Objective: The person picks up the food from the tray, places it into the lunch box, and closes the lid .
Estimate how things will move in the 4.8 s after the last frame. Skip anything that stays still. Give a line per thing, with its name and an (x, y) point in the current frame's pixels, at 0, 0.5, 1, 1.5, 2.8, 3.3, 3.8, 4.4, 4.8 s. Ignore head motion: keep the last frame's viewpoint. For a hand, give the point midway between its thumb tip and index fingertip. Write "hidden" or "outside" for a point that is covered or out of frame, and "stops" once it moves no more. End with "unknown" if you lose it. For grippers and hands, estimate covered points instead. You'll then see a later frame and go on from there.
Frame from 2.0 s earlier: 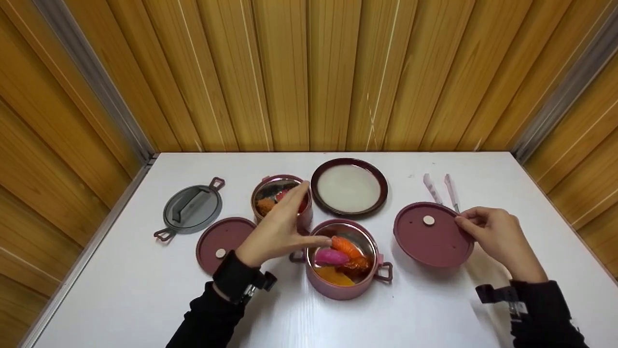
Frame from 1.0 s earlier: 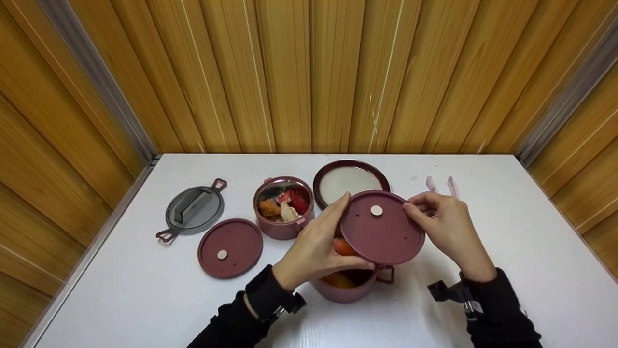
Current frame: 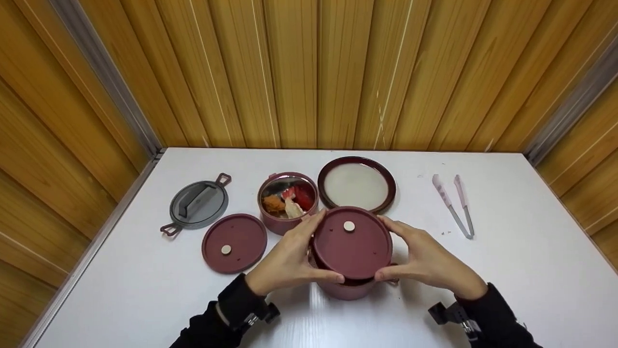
maroon lid with white valve: (352, 243) (348, 250) stops
left hand: (340, 245) (336, 254) (337, 257) (340, 253) (349, 252) stops
right hand: (379, 247) (372, 254) (373, 256) (376, 251) (361, 247) stops

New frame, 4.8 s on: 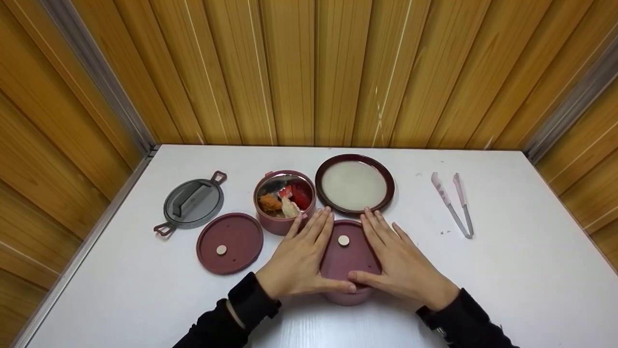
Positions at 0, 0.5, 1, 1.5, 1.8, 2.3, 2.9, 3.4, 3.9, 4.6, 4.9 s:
left hand: (347, 253) (347, 253) (346, 253) (334, 248) (314, 246) (251, 234) (229, 250) (220, 244) (208, 244) stops
right hand: (361, 246) (362, 247) (367, 247) (367, 252) (365, 259) (366, 261) stops

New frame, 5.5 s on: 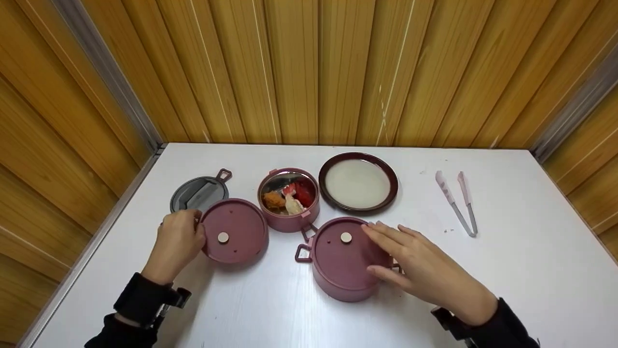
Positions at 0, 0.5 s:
maroon lid with white valve: (233, 232) (236, 209)
left hand: (205, 225) (210, 205)
right hand: (370, 251) (370, 234)

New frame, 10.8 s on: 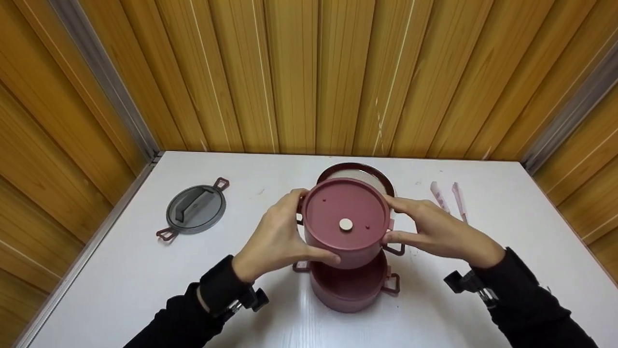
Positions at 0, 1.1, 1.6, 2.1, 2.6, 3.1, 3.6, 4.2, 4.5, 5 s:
maroon lid with white valve: (347, 215) (353, 243) stops
pink steel-lined lunch box tier with side clasps: (347, 237) (352, 263) stops
left hand: (334, 230) (341, 258) (339, 262) (315, 260) (315, 261) (313, 272) (311, 269) (309, 271) (312, 272) (309, 229)
right hand: (378, 220) (386, 247) (386, 253) (389, 277) (390, 280) (392, 273) (396, 264) (395, 270) (393, 269) (406, 223)

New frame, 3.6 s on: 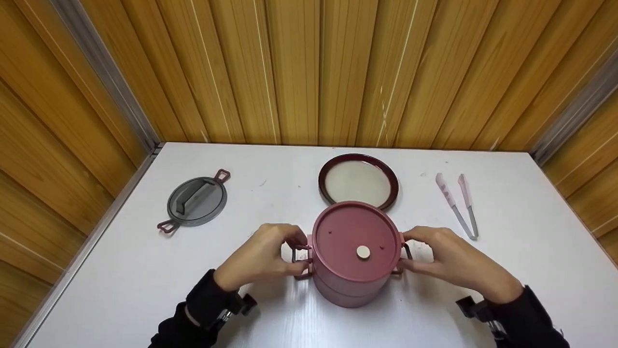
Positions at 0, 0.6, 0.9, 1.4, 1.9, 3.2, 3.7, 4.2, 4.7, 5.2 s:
left hand: (312, 262) (311, 264) (314, 266) (311, 222) (321, 219) (329, 231) (330, 230) (331, 231) (333, 228) (332, 220)
right hand: (400, 258) (398, 264) (397, 263) (411, 216) (390, 219) (391, 230) (391, 230) (393, 233) (392, 236) (393, 219)

